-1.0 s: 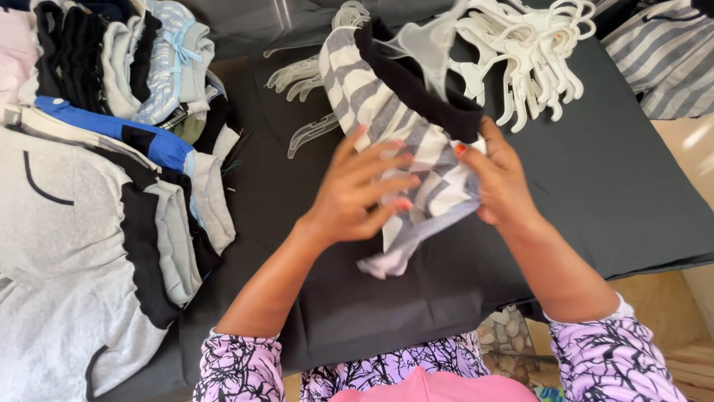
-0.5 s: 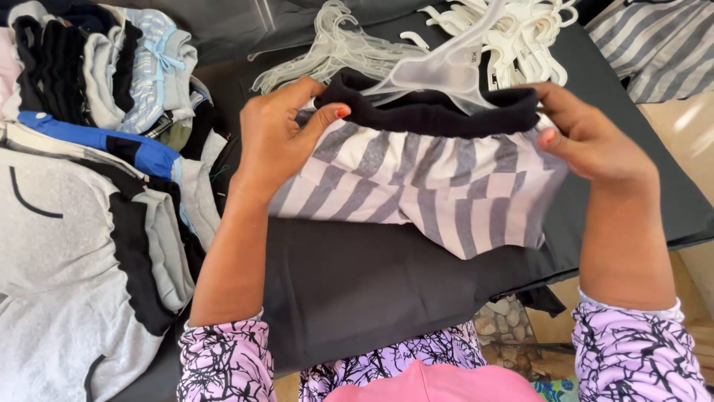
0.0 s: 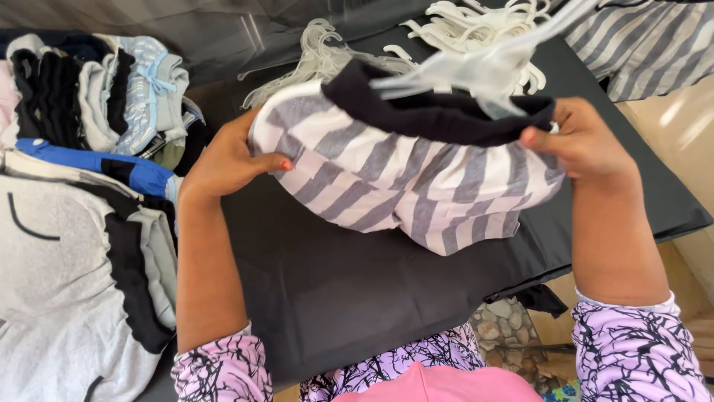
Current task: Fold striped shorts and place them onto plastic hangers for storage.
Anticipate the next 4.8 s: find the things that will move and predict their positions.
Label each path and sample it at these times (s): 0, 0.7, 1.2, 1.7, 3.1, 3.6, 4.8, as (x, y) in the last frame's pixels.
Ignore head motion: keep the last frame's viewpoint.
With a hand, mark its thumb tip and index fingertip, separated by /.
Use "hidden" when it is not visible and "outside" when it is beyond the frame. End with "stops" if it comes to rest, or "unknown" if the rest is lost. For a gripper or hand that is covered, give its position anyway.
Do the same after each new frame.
grey and white striped shorts with black waistband: (413, 168) hidden hidden outside (710, 74) stops
clear plastic hanger: (480, 69) hidden hidden hidden (669, 43) stops
white plastic hanger: (437, 77) (437, 77) (437, 77) (437, 77) (437, 77) (446, 68) outside
left hand: (294, 158)/(290, 117) (463, 204)/(448, 116) (488, 180)/(483, 137) (500, 207)/(514, 179) (484, 175)/(483, 146) (485, 178)/(490, 156) (482, 178)/(492, 163)

